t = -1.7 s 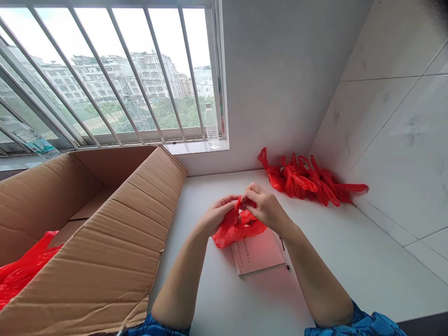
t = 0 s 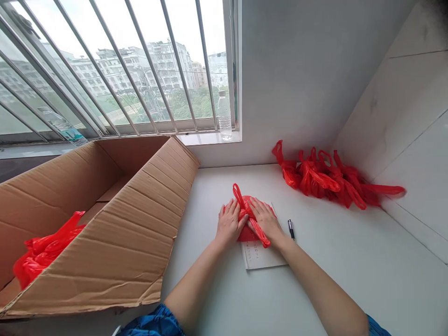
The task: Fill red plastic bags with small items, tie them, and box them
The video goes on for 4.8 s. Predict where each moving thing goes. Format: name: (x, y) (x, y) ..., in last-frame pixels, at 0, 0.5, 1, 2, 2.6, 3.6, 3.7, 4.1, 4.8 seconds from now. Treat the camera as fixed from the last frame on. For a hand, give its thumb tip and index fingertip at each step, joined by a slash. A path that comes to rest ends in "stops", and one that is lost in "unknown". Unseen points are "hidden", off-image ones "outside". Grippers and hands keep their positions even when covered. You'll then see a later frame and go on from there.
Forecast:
red plastic bag with small items: (247, 220) (247, 221) (247, 221) (248, 222) (246, 233) outside outside outside outside
right hand: (249, 220)/(247, 203) (250, 219)/(246, 206) (250, 219)/(247, 208) (251, 219)/(246, 208) (251, 221)/(248, 214) (179, 305)/(176, 302) outside/(88, 322) outside outside

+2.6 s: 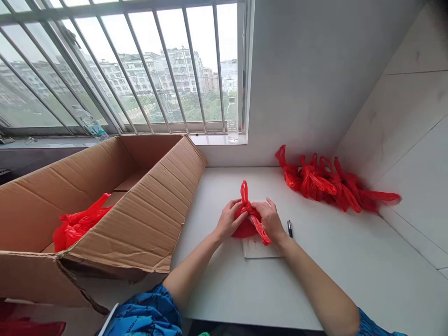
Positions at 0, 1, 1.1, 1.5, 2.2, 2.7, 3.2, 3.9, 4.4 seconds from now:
red plastic bag with small items: (246, 221) outside outside (10, 192) (46, 264) (24, 277) (24, 277) (24, 277) (50, 270)
tied red plastic bag: hidden hidden hidden (85, 251) (85, 251) (98, 269) (117, 250) (113, 257) (103, 260)
left hand: (246, 211)/(248, 203) outside outside (3, 166)/(6, 166) (63, 239)/(57, 237) (124, 270)/(129, 256) (128, 230)/(135, 221) (115, 257)/(120, 254) (91, 242)/(83, 232)
right hand: (252, 213)/(249, 208) (189, 265)/(187, 264) (127, 282)/(125, 265) (85, 294)/(61, 279) (107, 291)/(81, 295) (112, 298)/(87, 296) (132, 291)/(98, 294) (133, 289)/(98, 290) (138, 291)/(98, 290)

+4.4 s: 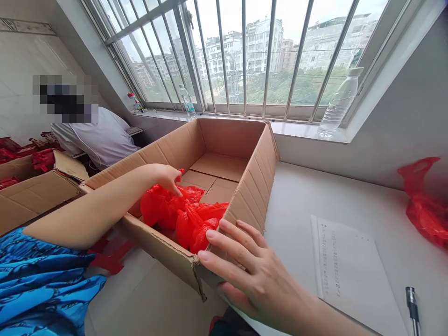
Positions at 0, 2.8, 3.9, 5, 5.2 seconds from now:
red plastic bag with small items: (427, 211) (386, 213) (350, 243) (339, 237) (339, 237)
right hand: (227, 275)/(201, 259) (421, 219)/(397, 213) (362, 244)/(357, 226) (344, 239)/(344, 221) (345, 239)/(343, 221)

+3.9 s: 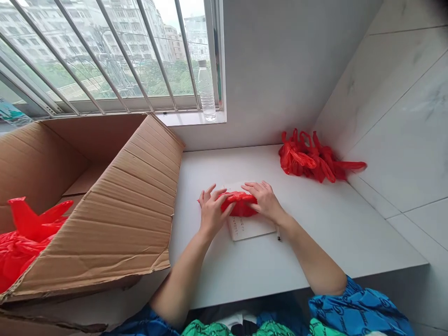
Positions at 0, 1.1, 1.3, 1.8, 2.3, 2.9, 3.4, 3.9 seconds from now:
red plastic bag with small items: (239, 203) (237, 200) (237, 200) (242, 190) (247, 188) (247, 188) (247, 189) (243, 190)
left hand: (234, 201)/(234, 194) (234, 200)/(234, 189) (235, 200)/(235, 189) (230, 196)/(229, 183) stops
right hand: (244, 199)/(239, 189) (239, 201)/(237, 188) (239, 201)/(237, 188) (252, 188)/(250, 190) (260, 185)/(255, 182) (259, 186)/(254, 183) (259, 186)/(254, 183) (255, 191)/(250, 184)

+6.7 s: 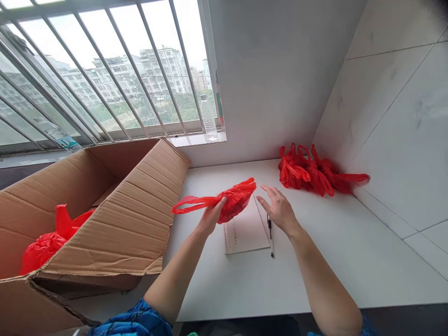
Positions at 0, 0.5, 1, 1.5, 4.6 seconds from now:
red plastic bag with small items: (234, 201) (235, 207) (234, 208) (236, 215) hidden
left hand: (227, 197)/(232, 201) (227, 197)/(235, 201) (227, 197)/(235, 203) (231, 217)/(233, 207) (180, 253)/(184, 248)
right hand: (258, 199)/(259, 188) (247, 202)/(244, 204) (247, 204)/(244, 204) (251, 210)/(251, 202) (250, 200)/(250, 202)

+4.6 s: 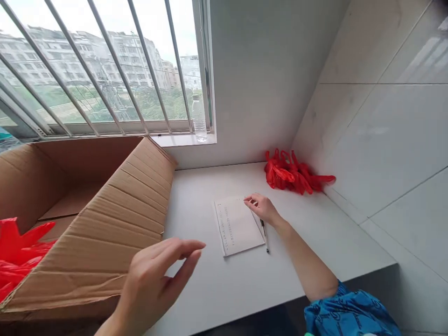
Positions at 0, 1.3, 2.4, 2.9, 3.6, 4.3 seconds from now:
red plastic bag with loop handles: (277, 175) (229, 213) (231, 214) (226, 209) (231, 218) (230, 213)
left hand: (192, 259)/(195, 252) (213, 212)/(216, 204) (224, 213)/(226, 204) (204, 207)/(199, 195) (214, 219)/(219, 229) (218, 222)/(211, 223)
right hand: (246, 201)/(245, 203) (242, 203)/(248, 208) (240, 209)/(238, 205) (262, 199)/(265, 194) (236, 233)/(237, 213) (235, 211)/(232, 207)

